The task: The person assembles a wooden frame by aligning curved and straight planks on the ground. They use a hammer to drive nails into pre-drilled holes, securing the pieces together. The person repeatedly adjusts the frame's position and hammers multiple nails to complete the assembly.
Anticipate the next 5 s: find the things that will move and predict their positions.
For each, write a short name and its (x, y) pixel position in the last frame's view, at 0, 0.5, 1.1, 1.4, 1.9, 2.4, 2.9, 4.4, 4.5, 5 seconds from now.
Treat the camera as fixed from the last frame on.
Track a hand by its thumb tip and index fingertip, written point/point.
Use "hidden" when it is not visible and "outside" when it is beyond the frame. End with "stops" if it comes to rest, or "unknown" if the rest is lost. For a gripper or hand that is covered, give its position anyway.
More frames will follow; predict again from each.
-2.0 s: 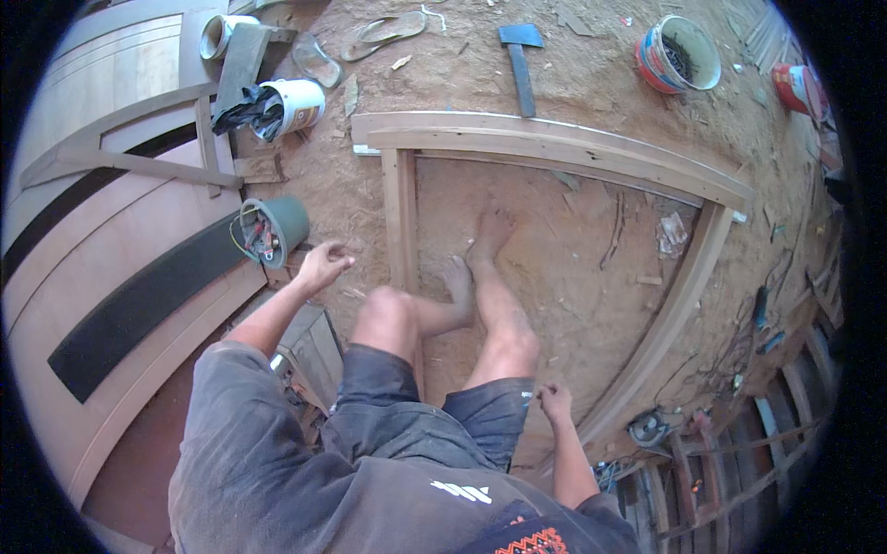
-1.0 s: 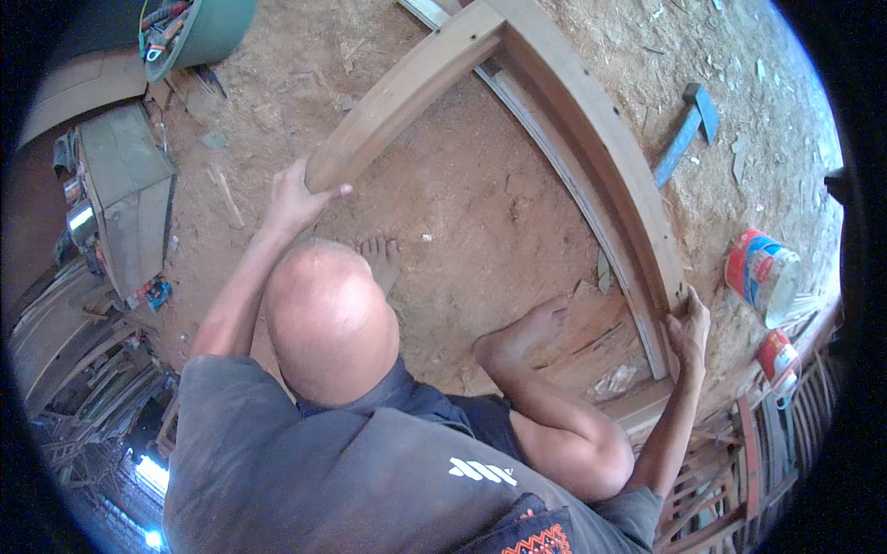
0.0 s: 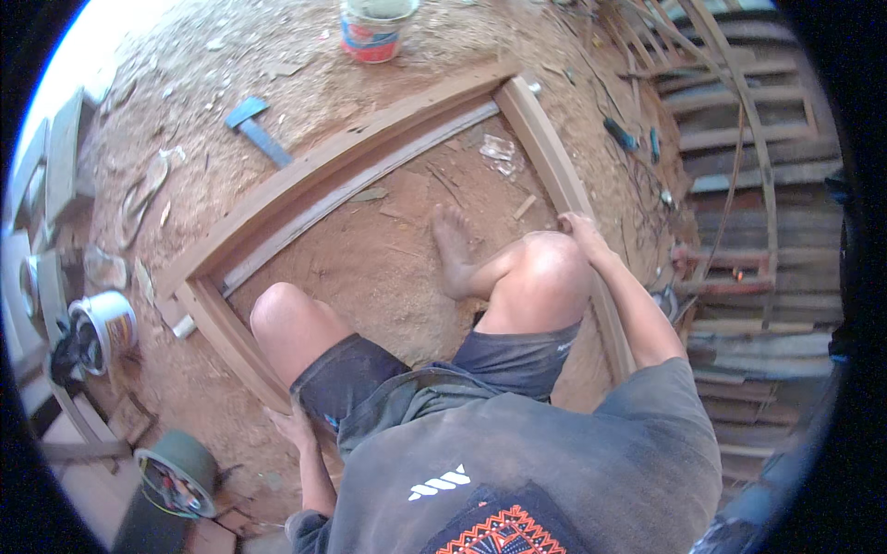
wooden frame with drilled crosspiece: (333, 155) (402, 111) (389, 126) (388, 125) (382, 132) (373, 137) (405, 114) (401, 122) (398, 124) (381, 133)
straight wooden side plank: (599, 284) (581, 211) (561, 174) (558, 177) (553, 179) (560, 168) (555, 200) (554, 158) stops
left hand: (292, 397)/(264, 405) (302, 120)/(268, 93) (472, 105)/(448, 90) (469, 106)/(449, 87) (471, 108)/(450, 94) (472, 105)/(450, 90) (506, 99)/(474, 83) (501, 96)/(482, 79) (497, 100)/(481, 80) (483, 102)/(473, 79)
right hand: (557, 237)/(561, 218) (557, 186)/(580, 162) (550, 194)/(557, 182) (548, 196)/(553, 183) (549, 202)/(554, 189) (537, 168)/(546, 151) (570, 225)/(582, 204) (526, 145)/(531, 131) stops

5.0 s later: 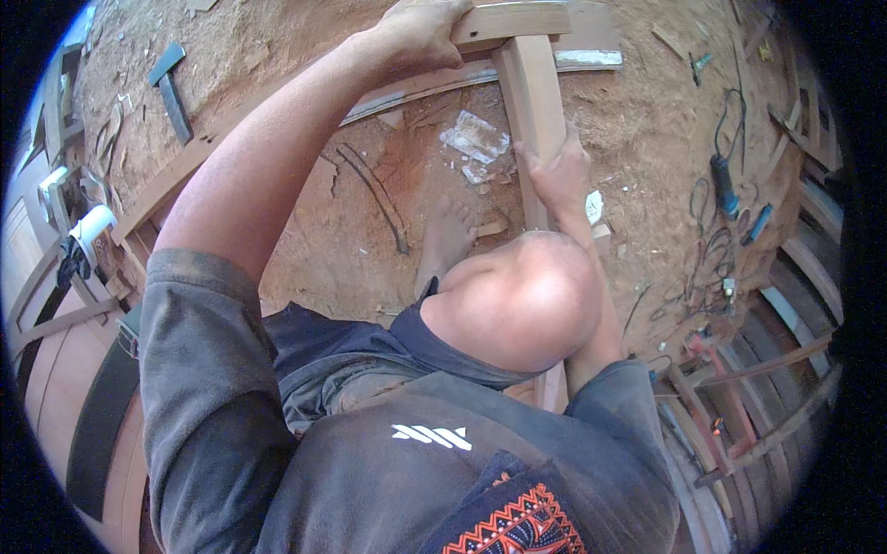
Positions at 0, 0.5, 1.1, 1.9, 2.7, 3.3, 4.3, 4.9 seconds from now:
wooden frame with drilled crosspiece: (277, 100) (272, 102) (290, 97) (298, 112) (301, 117) (277, 97) (284, 105) (300, 101)
straight wooden side plank: (546, 208) (546, 211) (540, 186) (543, 229) stops
left hand: (453, 61)/(465, 11) (391, 64)/(403, 13) (403, 74)/(400, 36) (404, 88)/(413, 44) (415, 85)/(419, 43) (375, 64)/(368, 31) (365, 82)/(365, 47) (357, 82)/(361, 49)
right hand: (520, 145)/(558, 126) (522, 141)/(557, 120) (517, 147)/(552, 123) (580, 294)/(606, 269) (570, 63)/(536, 21) outside (522, 72)/(501, 33) (601, 10)/outside

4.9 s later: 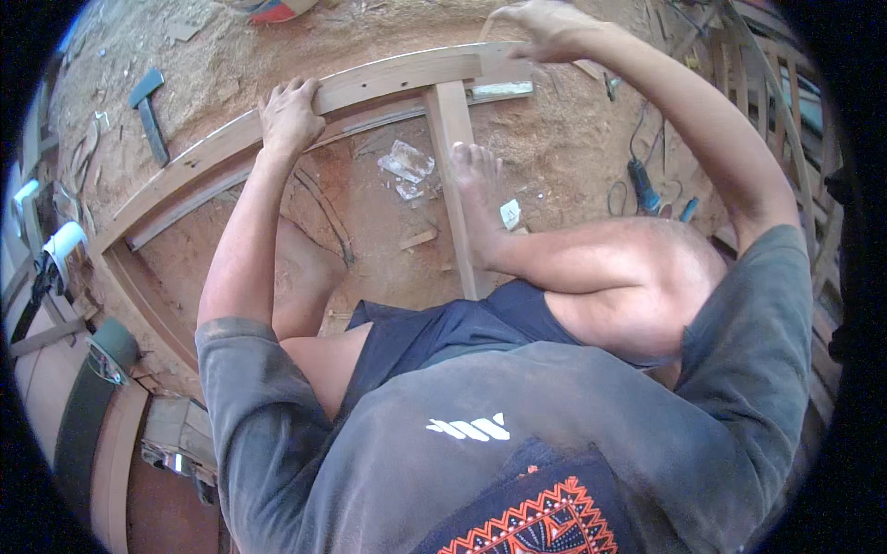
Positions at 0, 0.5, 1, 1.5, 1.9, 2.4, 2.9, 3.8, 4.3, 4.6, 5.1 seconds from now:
small bunch of steel nails: hidden hidden hidden hidden hidden outside (364, 27) outside outside (364, 38) (345, 43)
nail with white plastic bits: hidden hidden hidden hidden hidden hidden hidden outside outside (394, 4) (392, 94)
left hand: (312, 118)/(316, 89) (310, 119)/(311, 86) (334, 117)/(310, 93) outside outside outside (347, 27)/(350, 50) outside outside (334, 7)/(356, 14) (338, 54)/(356, 57)
right hand: (512, 51)/(494, 14) (546, 102)/(542, 83) (544, 74)/(539, 62) (583, 118)/(582, 108) (596, 142)/(595, 138) (584, 128)/(584, 123) (408, 21)/outside (496, 5)/outside outside outside (439, 53)/(424, 53)

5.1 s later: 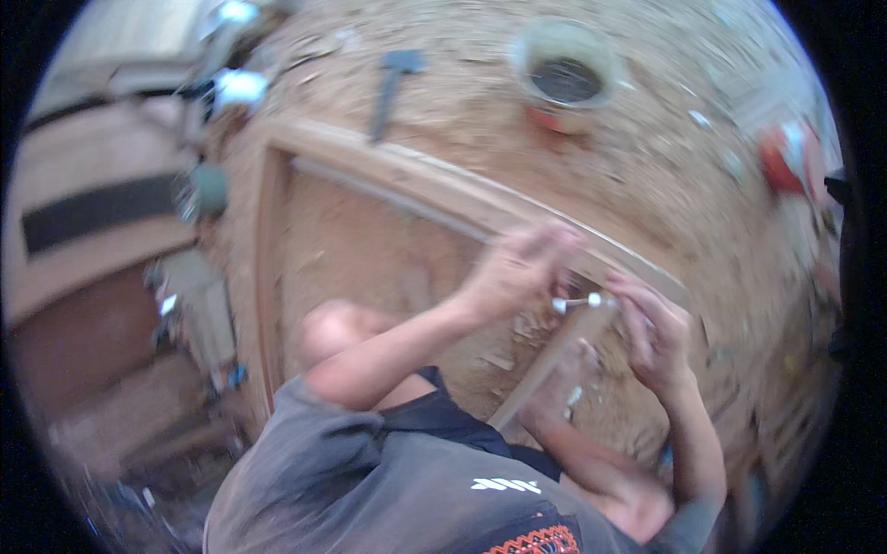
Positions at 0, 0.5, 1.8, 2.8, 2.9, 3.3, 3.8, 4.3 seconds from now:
small bunch of steel nails: (581, 236) (568, 230) (589, 248) (604, 244) (603, 243) (600, 267) (598, 247) (600, 255)
nail with white plastic bits: (578, 302) (595, 290) (688, 260) (622, 256) (620, 257) (609, 266) (607, 225) (627, 274)
left hand: (571, 244)/(578, 249) (572, 231)/(591, 240) (577, 264)/(582, 258) (593, 263)/(603, 264) (592, 262)/(602, 264) (597, 274)/(606, 278) (593, 262)/(602, 273) (609, 294)/(609, 303)
right hand: (625, 302)/(618, 293) (554, 341)/(543, 322) (688, 258)/(680, 229) (624, 237)/(625, 231) (623, 237)/(623, 231) (619, 240)/(624, 240) (626, 235)/(617, 224) (635, 243)/(629, 235)

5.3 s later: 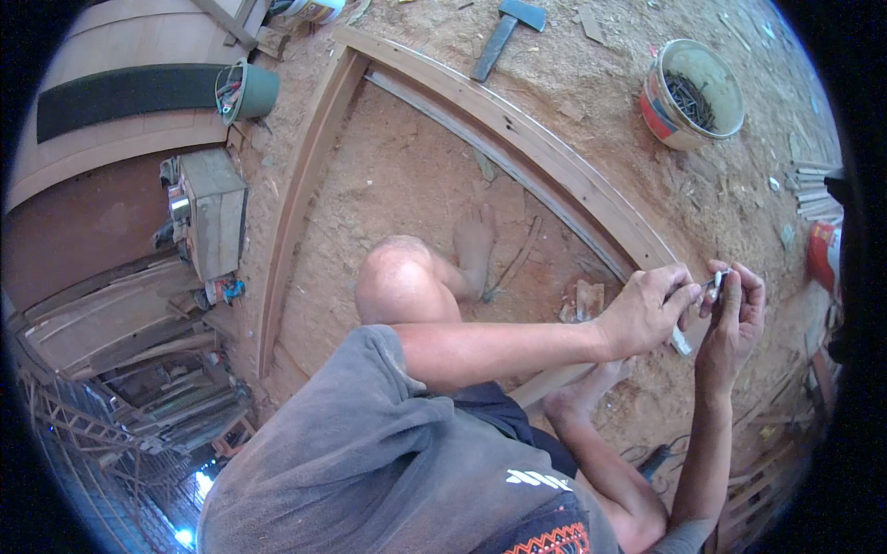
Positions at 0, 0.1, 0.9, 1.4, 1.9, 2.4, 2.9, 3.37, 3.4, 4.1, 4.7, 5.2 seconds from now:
small bunch of steel nails: (700, 291) (703, 288) (699, 288) (698, 290) (695, 290) (695, 285) (687, 295) (685, 304) (684, 304) (677, 294) (680, 263) (570, 181)
nail with white plastic bits: (717, 281) (717, 275) (713, 259) (711, 265) hidden hidden hidden hidden hidden hidden hidden hidden
left hand: (697, 289)/(689, 305) (699, 289)/(693, 305) (686, 304)/(684, 322) (689, 303)/(685, 322) (688, 297)/(684, 321) (689, 292)/(684, 303) (681, 297)/(678, 314) (682, 302)/(678, 321) (682, 304)/(678, 323) (676, 290)/(672, 315) (666, 274)/(655, 296) (550, 198)/(542, 198)
right hand: (734, 274)/(731, 265) (731, 275)/(728, 267) (726, 269)/(720, 264) (718, 279)/(717, 270) (713, 272)/(709, 272) (714, 271)/(711, 273) (709, 277)/(705, 281) (708, 282)/(703, 283) (706, 281)/(702, 282) (697, 279)/(693, 274) (727, 123)/(723, 124) (519, 84)/(520, 73)

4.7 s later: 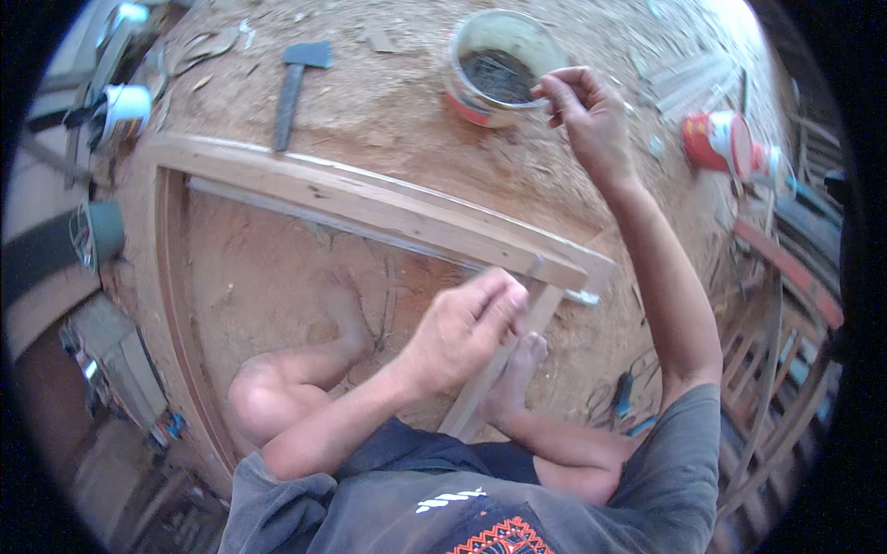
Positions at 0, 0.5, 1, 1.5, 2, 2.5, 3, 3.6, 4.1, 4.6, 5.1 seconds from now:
wooden frame with drilled crosspiece: (374, 201) (374, 201) (374, 201) (379, 200) (434, 180) (448, 178) (362, 172) (360, 170) (366, 174) (366, 178) (357, 183)
hatchet-style hammer: (297, 80) (297, 80) (429, 126) (622, 239) (651, 255) (594, 228) (632, 274) (604, 308) (589, 237) (594, 240) (621, 247)
small bunch of steel nails: (531, 273) (359, 281) (410, 207) (434, 175) (431, 173) (429, 172) (426, 171) (421, 170) (430, 174) stops
left hand: (518, 294)/(517, 315) (347, 310)/(342, 308) (276, 283)/(282, 292) (427, 181)/(413, 184) (436, 187)/(433, 180) (440, 189)/(436, 186) (428, 178)/(409, 173) (421, 176)/(402, 170) (431, 181)/(411, 177) (429, 187)/(413, 182) (425, 188)/(407, 184)
right hand: (546, 87)/(543, 89) (319, 137)/(318, 123) (309, 97)/(317, 76) (609, 322)/(627, 295) (651, 308)/(663, 267) (630, 265)/(608, 227) (624, 322)/(635, 291) (585, 336)/(594, 317) (623, 278)/(608, 239) (622, 279)/(607, 240) (622, 296)/(630, 262)

